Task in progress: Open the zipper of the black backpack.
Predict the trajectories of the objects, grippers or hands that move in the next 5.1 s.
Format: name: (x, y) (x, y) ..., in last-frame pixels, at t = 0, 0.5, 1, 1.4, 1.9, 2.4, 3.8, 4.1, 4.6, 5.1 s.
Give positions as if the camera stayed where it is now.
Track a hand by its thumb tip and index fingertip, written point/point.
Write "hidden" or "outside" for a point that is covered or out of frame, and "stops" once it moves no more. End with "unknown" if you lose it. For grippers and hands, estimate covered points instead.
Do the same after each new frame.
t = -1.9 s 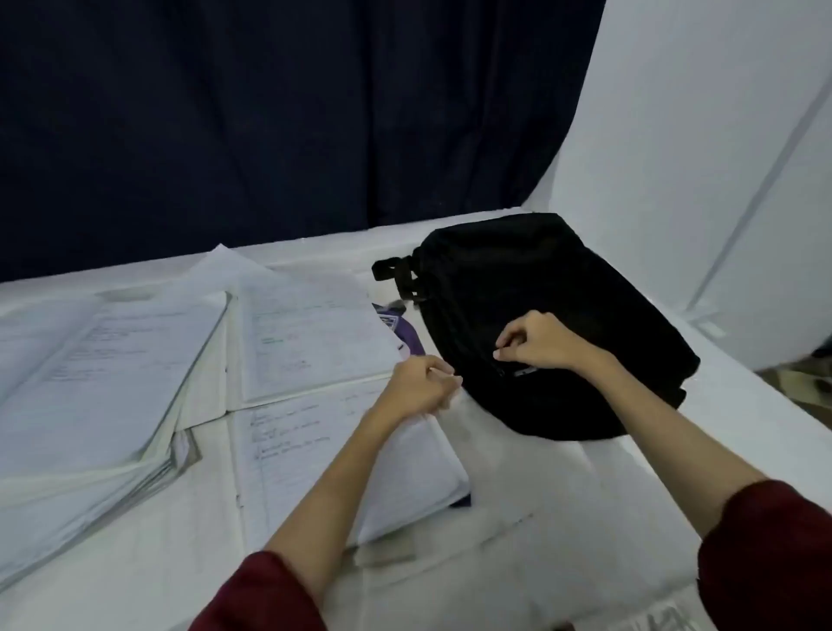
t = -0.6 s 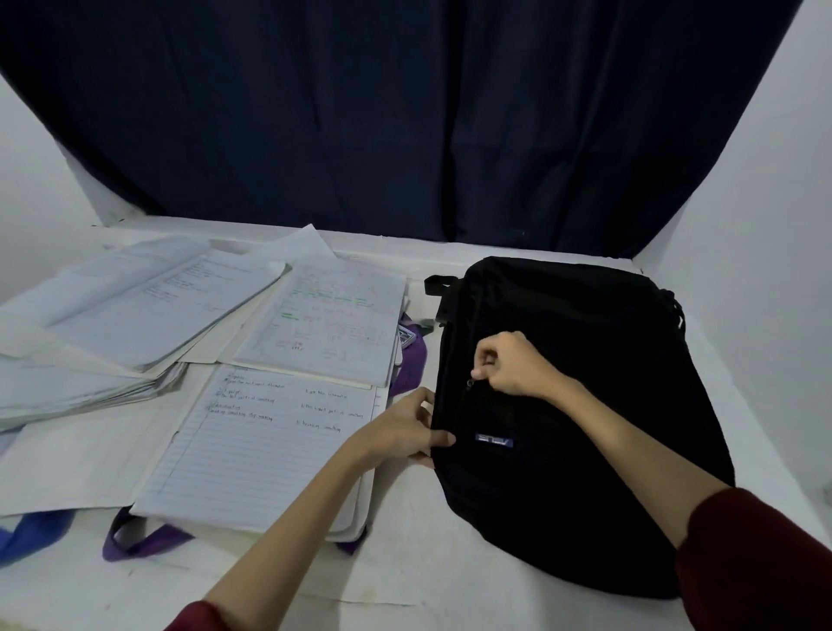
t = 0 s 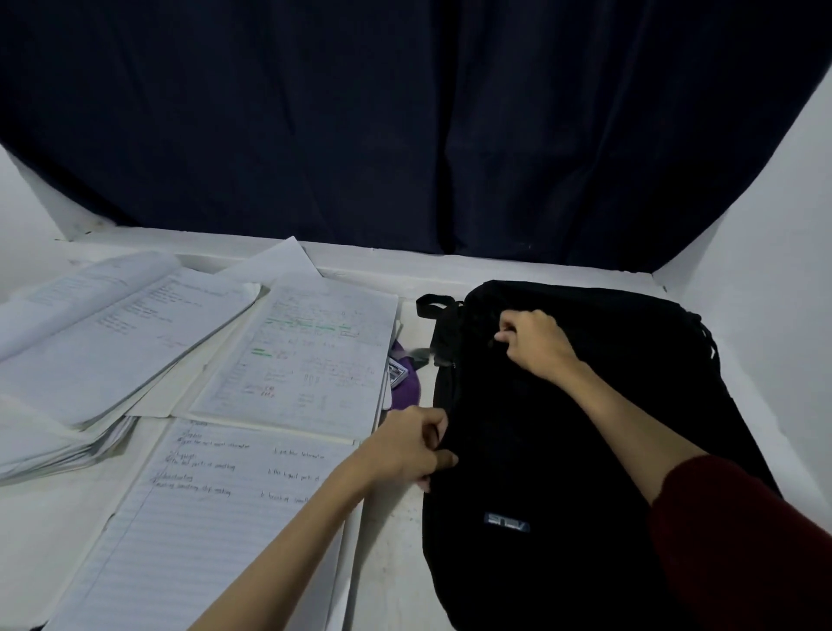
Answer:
black backpack: (585, 455) (589, 454) (601, 449) (597, 447) (593, 448) (599, 474) (574, 448) (565, 434) (559, 444) (543, 446)
left hand: (452, 454)/(433, 443) (468, 425)/(450, 442) (430, 395)/(435, 413) (429, 401)/(440, 407) (424, 384)/(428, 388) (460, 445)/(455, 452) (531, 579)/(539, 588) outside/(736, 620) (720, 613)/(697, 617) (799, 598)/(764, 573)
right hand: (505, 332)/(504, 336) (453, 326)/(488, 313) (468, 377)/(466, 354) (431, 358)/(432, 349) (430, 460)/(430, 459) (466, 533)/(462, 561) outside outside outside outside

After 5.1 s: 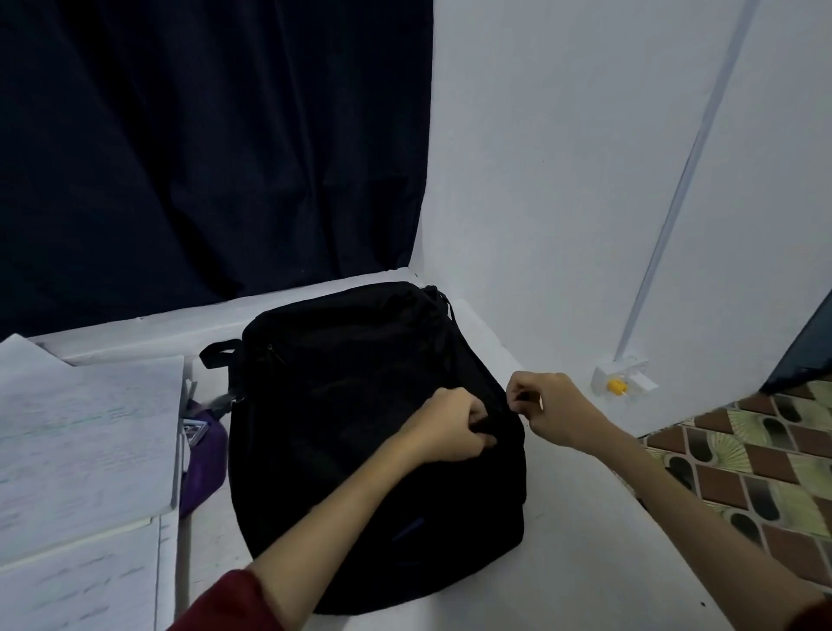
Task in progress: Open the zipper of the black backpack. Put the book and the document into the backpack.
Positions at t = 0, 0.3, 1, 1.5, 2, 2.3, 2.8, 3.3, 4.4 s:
black backpack: (374, 436) (381, 428) (382, 444) (89, 436) stops
left hand: (501, 440)/(478, 436) (440, 351)/(429, 349) (455, 408)/(432, 411) (135, 496)/(146, 494) outside outside outside outside outside
right hand: (531, 406)/(517, 409) (485, 336)/(478, 339) (473, 335)/(478, 342) (220, 470)/(235, 479) outside outside outside outside outside

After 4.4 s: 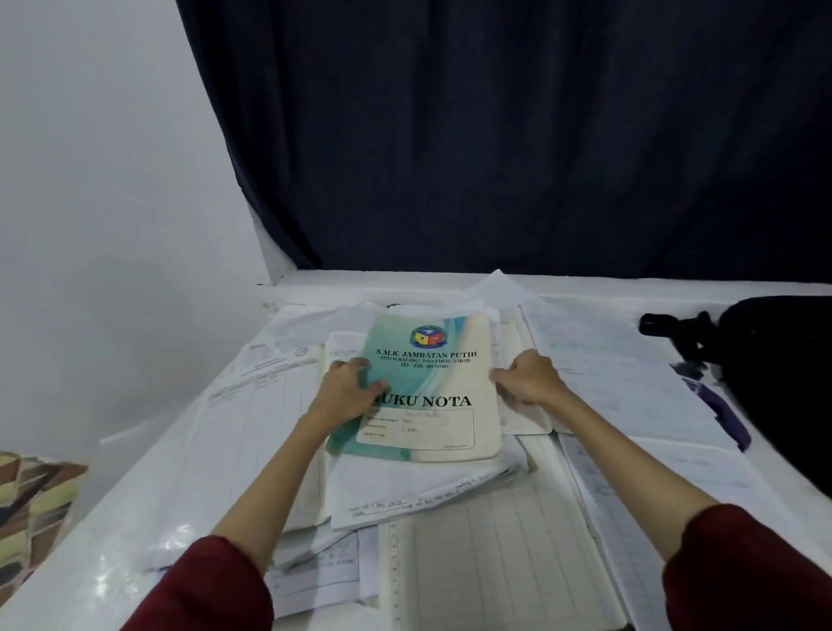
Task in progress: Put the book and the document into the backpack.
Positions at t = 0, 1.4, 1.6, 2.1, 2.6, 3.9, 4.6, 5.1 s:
black backpack: (780, 377) (780, 377) (780, 377) (780, 377) (780, 377) (780, 377) (780, 377) outside
worn teal and white notebook: (426, 388) (509, 256) (488, 258) (482, 266) (484, 257) (654, 317) outside outside
left hand: (389, 380)/(368, 362) (485, 221)/(461, 219) (457, 205)/(442, 209) (436, 192)/(443, 207) (455, 253)/(448, 248) (648, 292)/(614, 290) outside outside
right hand: (496, 377)/(511, 385) (556, 223)/(562, 223) (539, 222)/(547, 221) (566, 137)/(579, 180) (549, 235)/(548, 233) (805, 268)/(814, 223) outside outside

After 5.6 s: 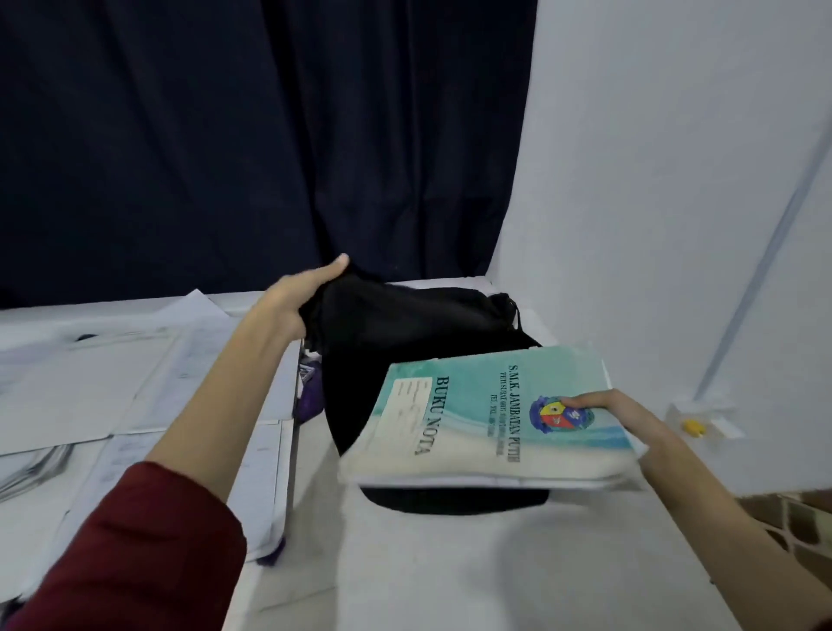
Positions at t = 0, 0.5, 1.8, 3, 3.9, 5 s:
black backpack: (422, 351) (440, 337) (428, 348) (410, 376) stops
worn teal and white notebook: (494, 419) (430, 370) (434, 371) hidden hidden hidden
teal and white notebook with blank label: (143, 384) (143, 384) (143, 384) (143, 384) (4, 353) (231, 365)
left hand: (352, 259)/(350, 283) (401, 179)/(400, 180) (406, 200)/(411, 198) (34, 414)/(6, 413) (22, 317)/(28, 291) (180, 362)/(187, 355)
right hand: (556, 405)/(542, 406) (433, 375)/(438, 369) (445, 403)/(471, 376) (151, 393)/(166, 374) (192, 340)/(195, 357) (257, 366)/(276, 367)

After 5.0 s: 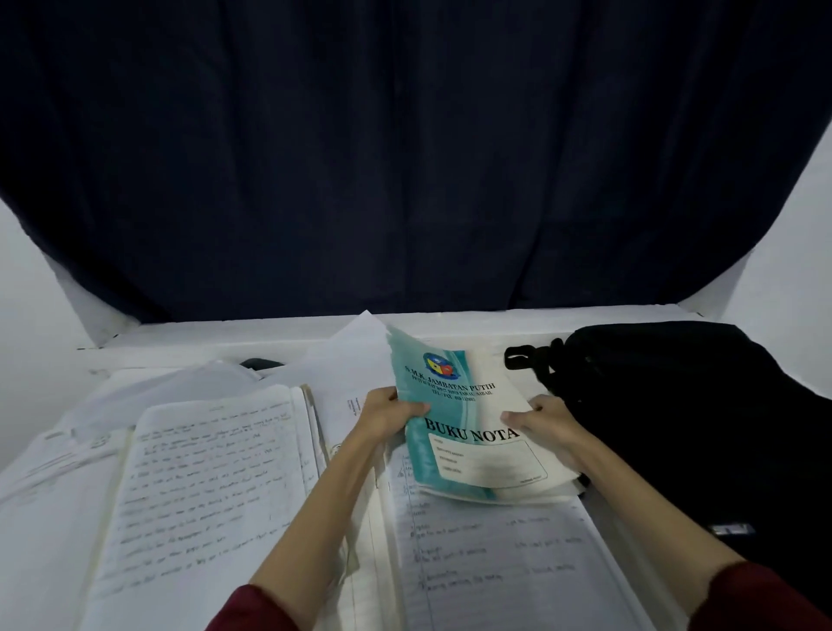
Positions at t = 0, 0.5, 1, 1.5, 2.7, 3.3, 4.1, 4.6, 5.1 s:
black backpack: (715, 436) (715, 436) (715, 436) (715, 436) (715, 436) (715, 436) (707, 466) (790, 453) (799, 465)
teal and white notebook with blank label: (474, 416) (443, 307) (431, 329) (431, 338) (440, 334) (731, 426) outside (821, 448) (787, 461)
left hand: (429, 414)/(420, 401) (369, 335)/(372, 317) (385, 334)/(364, 310) (380, 363)/(369, 349) (386, 367)/(359, 329) (708, 406)/(680, 360) (669, 407)/(679, 392) (795, 308)/(815, 297) (806, 293)/(822, 282)
right hand: (500, 417)/(517, 418) (494, 312)/(496, 302) (483, 314)/(498, 300) (482, 343)/(484, 329) (495, 370)/(512, 339) outside outside outside outside

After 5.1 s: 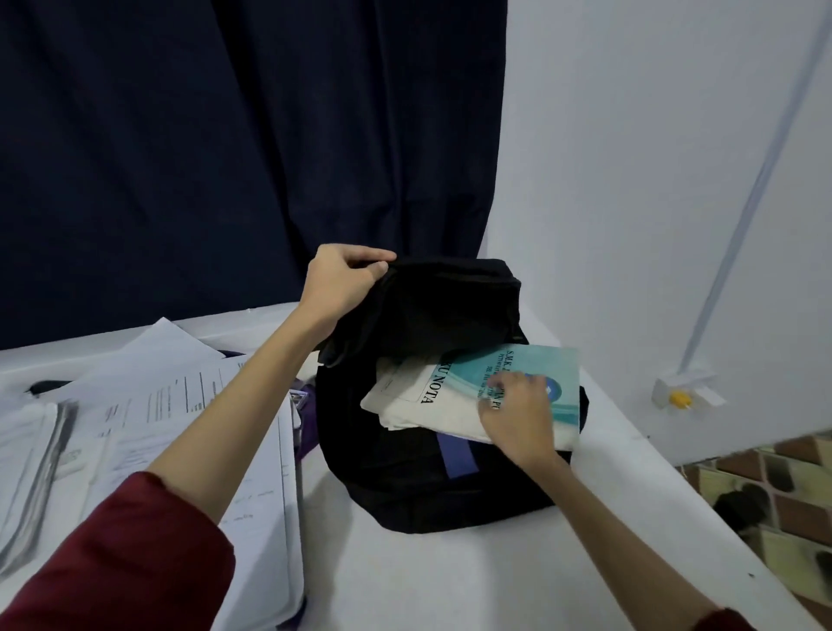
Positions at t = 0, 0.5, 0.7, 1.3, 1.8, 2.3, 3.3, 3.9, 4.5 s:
black backpack: (435, 397) (433, 398) (438, 399) (441, 394) (443, 394) (444, 394) (269, 363) stops
teal and white notebook with blank label: (487, 394) (485, 395) (478, 393) (459, 389) (446, 382) (443, 383) hidden hidden hidden
thick plastic-covered notebook: (29, 475) (29, 475) (29, 475) (29, 475) (29, 475) (29, 475) (29, 475) (29, 475) outside
left hand: (384, 260)/(395, 250) (399, 252)/(413, 244) (402, 255)/(417, 246) (405, 252)/(420, 240) (400, 248)/(415, 233) (401, 252)/(416, 239) (59, 507)/(66, 486) outside outside
right hand: (484, 400)/(489, 387) (548, 394)/(568, 400) (534, 402)/(541, 388) (464, 426)/(491, 408) (455, 415)/(460, 403) (483, 404)/(503, 382) (233, 454)/(232, 438) outside outside

